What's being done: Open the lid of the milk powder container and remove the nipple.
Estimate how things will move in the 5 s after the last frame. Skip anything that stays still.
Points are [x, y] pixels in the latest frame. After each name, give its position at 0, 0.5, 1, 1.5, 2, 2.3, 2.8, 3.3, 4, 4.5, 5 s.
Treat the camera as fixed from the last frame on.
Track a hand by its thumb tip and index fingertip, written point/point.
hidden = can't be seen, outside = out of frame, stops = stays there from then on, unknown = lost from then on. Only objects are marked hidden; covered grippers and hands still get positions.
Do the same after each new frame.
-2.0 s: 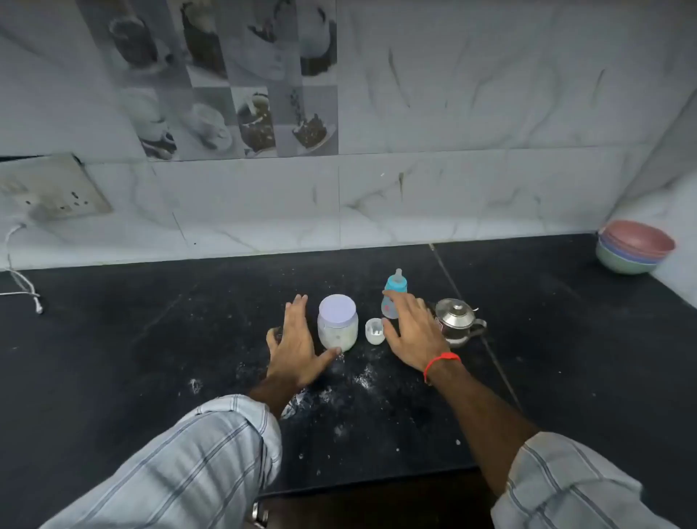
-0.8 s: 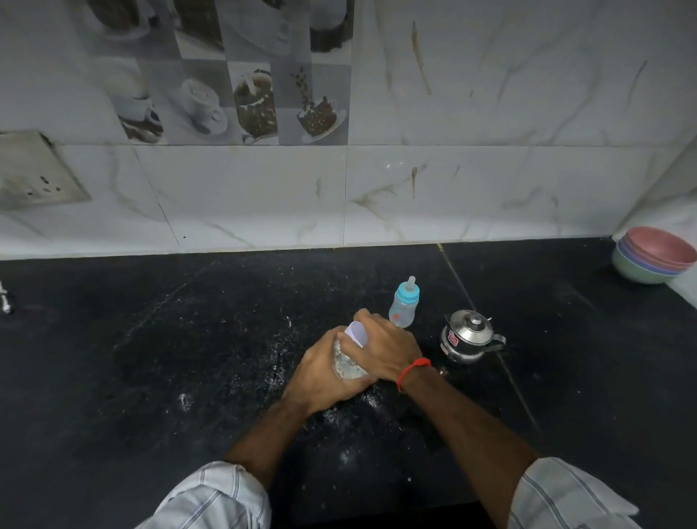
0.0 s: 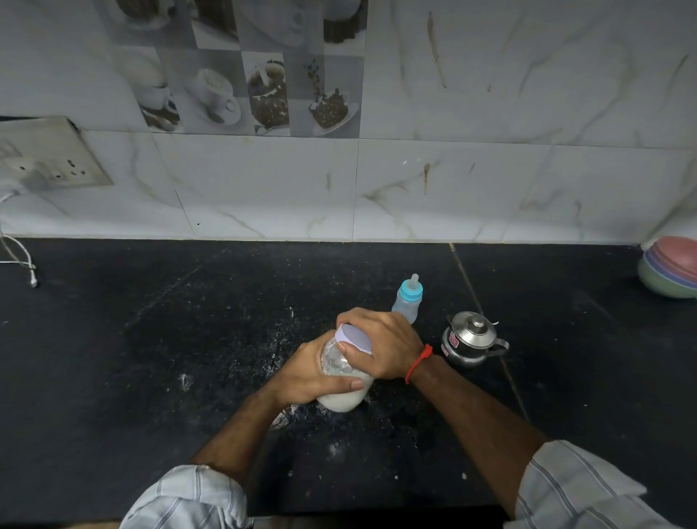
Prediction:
glass jar of milk powder: [344, 380] [337, 351] [334, 357] [315, 353] [311, 359] stops
round lavender jar lid: [354, 338] [347, 324] [349, 336] [377, 344] [383, 385] stops
clear plastic baby bottle: [406, 310] [406, 310] [406, 310] [406, 310] [406, 310] [406, 310] [396, 299] [383, 350] [341, 407] [311, 404] [265, 390]
bottle nipple with blue ring: [412, 289] [412, 289] [412, 289] [412, 289] [412, 289] [412, 289] [409, 280] [399, 323] [356, 383] [362, 379] [349, 414]
left hand: [362, 380]/[354, 341] [360, 375]/[338, 313] [356, 382]/[334, 314] [338, 380]/[309, 326] [336, 384]/[296, 324] [318, 344]/[279, 303] [347, 315]/[345, 294] [404, 363]/[380, 339] [374, 421]/[353, 387] [338, 425]/[323, 380] [290, 401]/[265, 369]
right hand: [341, 341]/[341, 324] [325, 333]/[341, 319] [340, 357]/[326, 315] [366, 366]/[370, 316] [376, 404]/[387, 360] [403, 308]/[426, 283] [395, 284]/[410, 274] [376, 315]/[399, 322] [346, 397]/[340, 355] [351, 395]/[349, 363] [341, 429]/[343, 386]

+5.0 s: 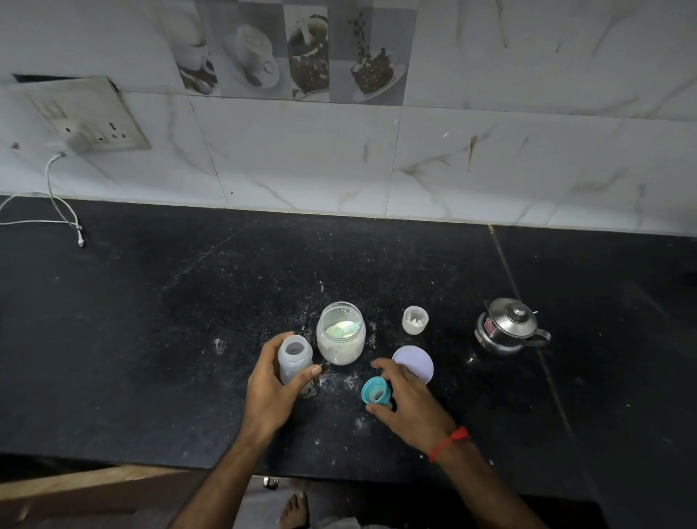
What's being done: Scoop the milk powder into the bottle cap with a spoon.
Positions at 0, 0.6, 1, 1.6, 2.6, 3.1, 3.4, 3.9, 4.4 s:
glass jar of milk powder: [341, 335] [341, 335] [341, 335] [341, 335] [321, 272] [326, 266] [331, 271] [319, 280] [311, 285]
small pale green measuring spoon: [342, 329] [342, 329] [342, 329] hidden [325, 261] [337, 260] [347, 262] [411, 271] [426, 315]
left hand: [320, 374]/[296, 341] [320, 371]/[293, 342] [330, 377]/[280, 325] [283, 312]/[285, 281] [321, 303]/[325, 243] [329, 298]/[329, 232] [331, 302]/[331, 243] [324, 308]/[316, 260] [320, 310]/[306, 268]
right hand: [368, 405]/[372, 364] [360, 353]/[368, 339] [345, 322]/[350, 309] [355, 328]/[355, 314] [329, 256]/[338, 256] [338, 261]/[344, 271] [360, 255]/[364, 267] [429, 274]/[429, 283] [441, 316]/[437, 324]

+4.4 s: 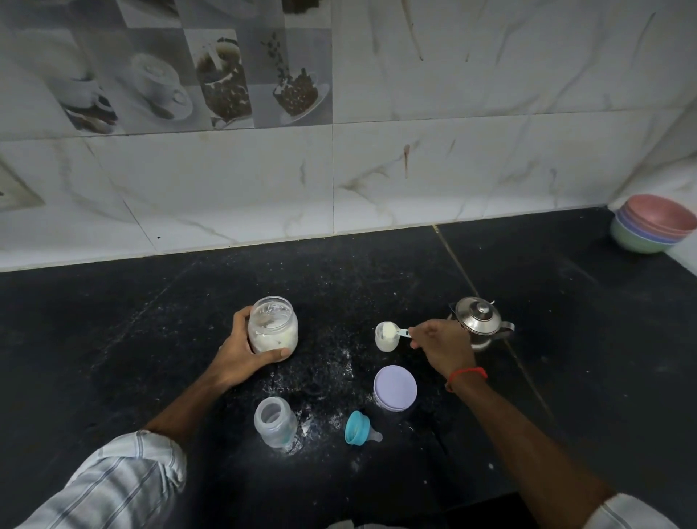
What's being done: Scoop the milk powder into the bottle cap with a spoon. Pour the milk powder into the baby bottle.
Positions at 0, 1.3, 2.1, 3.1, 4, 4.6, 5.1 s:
glass jar of milk powder: [273, 328] [282, 331] [277, 335] [283, 339] stops
clear plastic baby bottle: [276, 422] [276, 422] [276, 422] [276, 422] [343, 406] [344, 401] [345, 400]
small clear bottle cap: [387, 338] [387, 338] [387, 338] [387, 334] [366, 376] [362, 371] [363, 370]
small pale green measuring spoon: [397, 332] [403, 328] [282, 327] hidden hidden hidden hidden
left hand: [289, 355]/[263, 310] [296, 357]/[270, 309] [298, 359]/[269, 314] [286, 451]/[246, 390] [371, 416]/[341, 369] [373, 413]/[341, 365] [376, 411]/[343, 363]
right hand: [413, 330]/[411, 338] [422, 334]/[419, 337] [283, 316]/[292, 313] [376, 354]/[386, 327] [373, 386]/[348, 354] [374, 379]/[351, 353] [377, 376]/[351, 347]

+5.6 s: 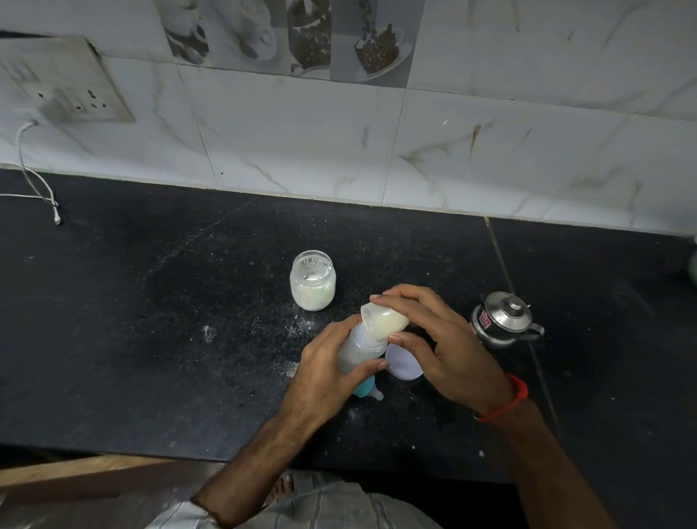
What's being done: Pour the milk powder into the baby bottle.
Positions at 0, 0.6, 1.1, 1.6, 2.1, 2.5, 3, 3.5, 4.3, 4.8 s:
clear plastic baby bottle: [360, 348] [364, 350] [365, 352] [368, 352] [368, 348] [365, 350] [365, 346] [357, 348] [306, 354] [306, 357]
small clear bottle cap: [383, 320] [384, 319] [384, 322] [391, 317] [398, 310] [387, 323] [406, 307] [398, 318] [408, 321] [380, 319]
left hand: [386, 362]/[366, 315] [389, 363]/[370, 314] [392, 366]/[375, 316] [393, 368]/[376, 317] [392, 366]/[375, 316] [389, 363]/[373, 314] [387, 362]/[368, 316] [381, 363]/[363, 319] [324, 370]/[302, 333] [323, 379]/[286, 327]
right hand: [395, 332]/[376, 297] [398, 329]/[378, 294] [397, 330]/[378, 293] [402, 327]/[389, 291] [409, 324]/[399, 289] [399, 331]/[386, 296] [412, 321]/[402, 287] [404, 328]/[399, 299] [402, 335]/[415, 305] [374, 336]/[385, 309]

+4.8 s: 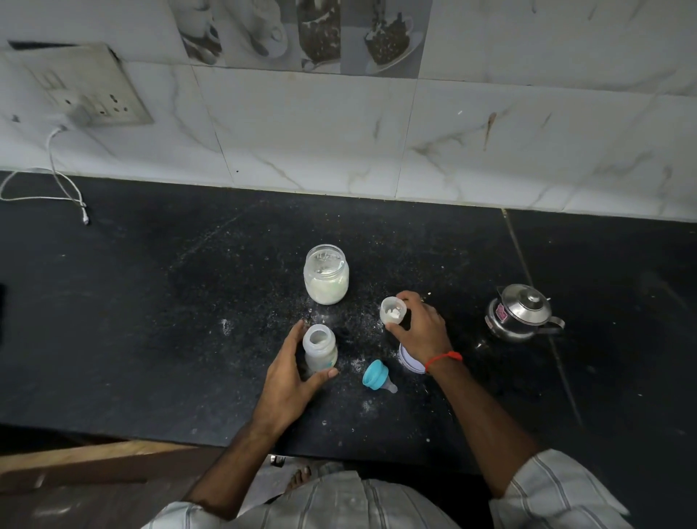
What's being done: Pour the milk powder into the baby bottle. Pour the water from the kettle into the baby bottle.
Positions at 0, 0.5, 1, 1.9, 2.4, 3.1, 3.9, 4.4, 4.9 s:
clear plastic baby bottle: [320, 350] [320, 350] [343, 325] [448, 342] [441, 354] [423, 354] stops
small steel-lidded kettle: [519, 312] [519, 312] [524, 311] [587, 314] [557, 332] [515, 320] [510, 309] [507, 303] [505, 301]
left hand: [336, 371]/[300, 320] [338, 371]/[302, 319] [357, 339]/[344, 303] [457, 358]/[455, 318] [454, 371]/[447, 328] [437, 371]/[432, 330] stops
right hand: [388, 329]/[398, 302] [426, 331]/[436, 310] [547, 316]/[543, 317] [575, 297]/[577, 294] [529, 308]/[536, 303] [502, 301]/[506, 289] [506, 294]/[504, 282] [501, 294]/[501, 281] [499, 297]/[499, 286]

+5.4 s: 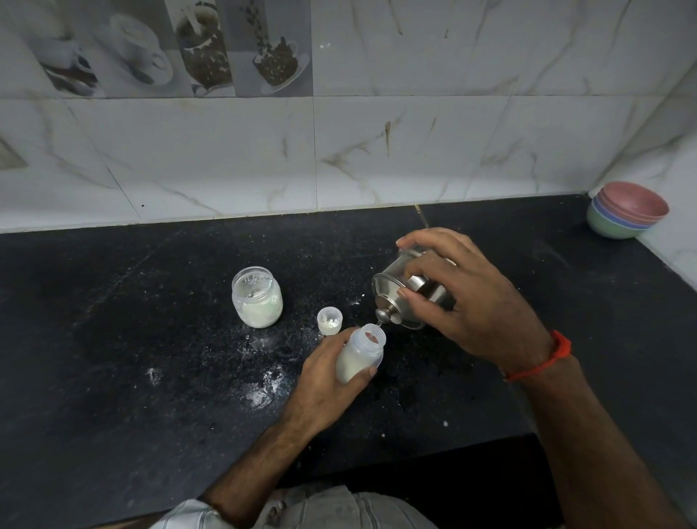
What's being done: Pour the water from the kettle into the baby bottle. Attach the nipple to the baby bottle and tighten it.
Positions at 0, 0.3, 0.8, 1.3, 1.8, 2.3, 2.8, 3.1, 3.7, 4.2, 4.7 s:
clear plastic baby bottle: [360, 353] [359, 352] [360, 349] [358, 344] [358, 351] [298, 348] [286, 354] [283, 357] [301, 378] [323, 387] [342, 361]
bottle nipple with blue ring: hidden hidden hidden hidden hidden [327, 387] [327, 387] [326, 376] [318, 359] [346, 367] [366, 337]
small steel-lidded kettle: [407, 290] [407, 288] [406, 285] [406, 292] [422, 321] [443, 342] stops
left hand: [376, 366]/[365, 330] [375, 364]/[364, 329] [379, 361]/[370, 326] [378, 355]/[366, 317] [377, 362]/[364, 325] [317, 358]/[292, 328] [304, 364]/[280, 333] [300, 369]/[278, 336] [323, 388]/[311, 341] [345, 399]/[340, 356] [368, 373]/[359, 331]
right hand: [406, 290]/[406, 280] [405, 290]/[407, 280] [404, 286]/[406, 277] [409, 285]/[410, 276] [443, 304]/[445, 300] [473, 333]/[473, 340] [326, 402]/[332, 362] [318, 393]/[327, 361] [324, 379]/[309, 339] [347, 387]/[329, 346] [359, 354]/[411, 367]

